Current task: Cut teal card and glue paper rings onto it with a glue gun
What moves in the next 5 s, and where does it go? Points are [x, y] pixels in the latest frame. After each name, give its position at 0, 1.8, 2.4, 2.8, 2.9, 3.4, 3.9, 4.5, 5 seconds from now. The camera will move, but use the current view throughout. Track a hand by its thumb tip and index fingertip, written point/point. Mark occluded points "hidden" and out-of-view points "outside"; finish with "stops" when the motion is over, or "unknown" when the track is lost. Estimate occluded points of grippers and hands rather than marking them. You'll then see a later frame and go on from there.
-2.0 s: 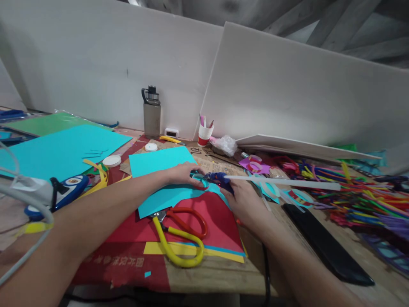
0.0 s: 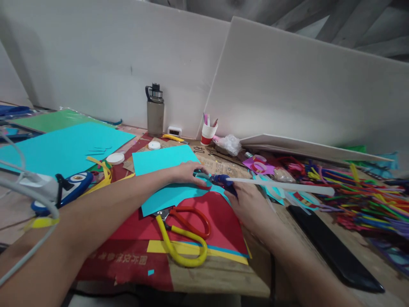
teal card sheet with cut edge: [166, 167] [170, 177] [171, 162] [163, 155] [161, 152] [192, 137] [172, 168] [221, 230] [211, 229]
blue hot glue gun: [222, 182] [231, 175] [235, 169] [246, 160] [247, 159] [265, 143] [252, 148] [248, 154] [250, 157]
teal and red paper ring: [203, 178] [202, 183] [202, 168] [198, 155] [193, 155] [221, 106] [181, 149] [230, 176] [216, 179]
left hand: [207, 186]/[209, 176] [175, 148]/[169, 142] [168, 129]/[160, 128] [156, 119]/[152, 123] [153, 117]/[150, 121] [150, 116]/[157, 117] [145, 153]/[145, 149] [184, 215]/[159, 254] [198, 179]/[192, 176]
right hand: [227, 189]/[224, 186] [233, 184]/[228, 179] [234, 178]/[229, 172] [242, 171]/[234, 167] [243, 169]/[235, 165] [259, 156]/[250, 154] [246, 155]/[238, 154] [241, 160]/[236, 161] [245, 163]/[240, 169]

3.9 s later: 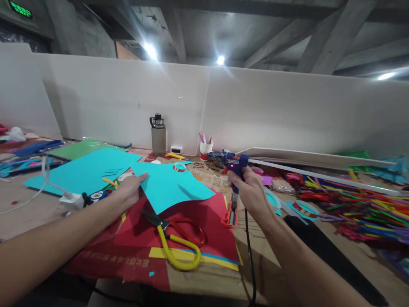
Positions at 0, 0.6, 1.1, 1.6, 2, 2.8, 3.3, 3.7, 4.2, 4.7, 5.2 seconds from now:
teal card sheet with cut edge: [171, 184] [211, 235] [210, 240] [207, 236] [195, 230] stops
blue hot glue gun: [234, 165] [232, 169] [236, 171] [236, 170] [220, 170] [214, 182] [212, 185] [205, 183] stops
teal and red paper ring: [180, 167] [214, 189] [213, 192] [203, 186] [191, 186] stops
left hand: [150, 173]/[150, 169] [178, 222]/[158, 254] [196, 193]/[192, 191] [188, 191]/[181, 191] [183, 183]/[182, 175] [191, 188]/[194, 174] [191, 191]/[195, 176] stops
right hand: [229, 170]/[225, 169] [227, 174]/[225, 176] [231, 177]/[229, 182] [230, 176]/[226, 177] [218, 178]/[218, 176] [215, 188]/[215, 188] [212, 191]/[212, 191] [207, 188]/[206, 186] stops

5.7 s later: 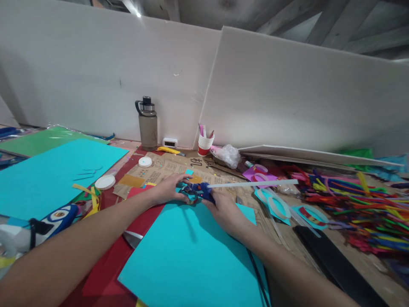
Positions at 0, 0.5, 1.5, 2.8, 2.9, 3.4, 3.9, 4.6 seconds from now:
left hand: [189, 203]/[193, 177] [189, 203]/[193, 177] [190, 205]/[194, 179] [189, 203]/[195, 178] [189, 203]/[195, 178] [190, 204]/[195, 177] [190, 204]/[195, 179] [190, 191]/[193, 176]

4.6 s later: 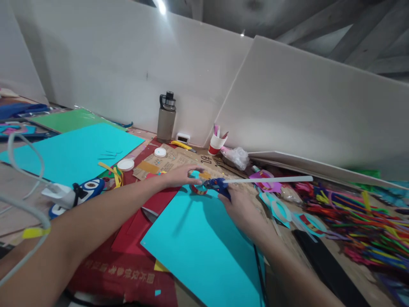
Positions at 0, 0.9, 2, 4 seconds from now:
left hand: [203, 182]/[206, 169] [241, 183]/[239, 182] [202, 192]/[204, 173] [203, 196]/[204, 173]

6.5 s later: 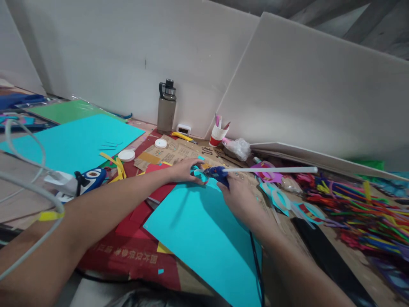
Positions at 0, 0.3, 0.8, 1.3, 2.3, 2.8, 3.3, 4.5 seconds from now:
teal card sheet with cut edge: [206, 234] [206, 234] [206, 234] [206, 234] [206, 234] [206, 234] [212, 228] [255, 167]
blue hot glue gun: hidden [218, 173] [214, 172] [215, 172] [222, 174] [221, 174] [224, 173] [257, 148]
teal and red paper ring: [199, 175] [200, 174] [200, 172] [200, 172] [205, 174] [205, 174] [211, 175] [216, 118]
left hand: [203, 185]/[206, 163] [202, 183]/[205, 162] [201, 183]/[205, 161] [201, 183]/[205, 162] [191, 161]/[186, 165] unknown

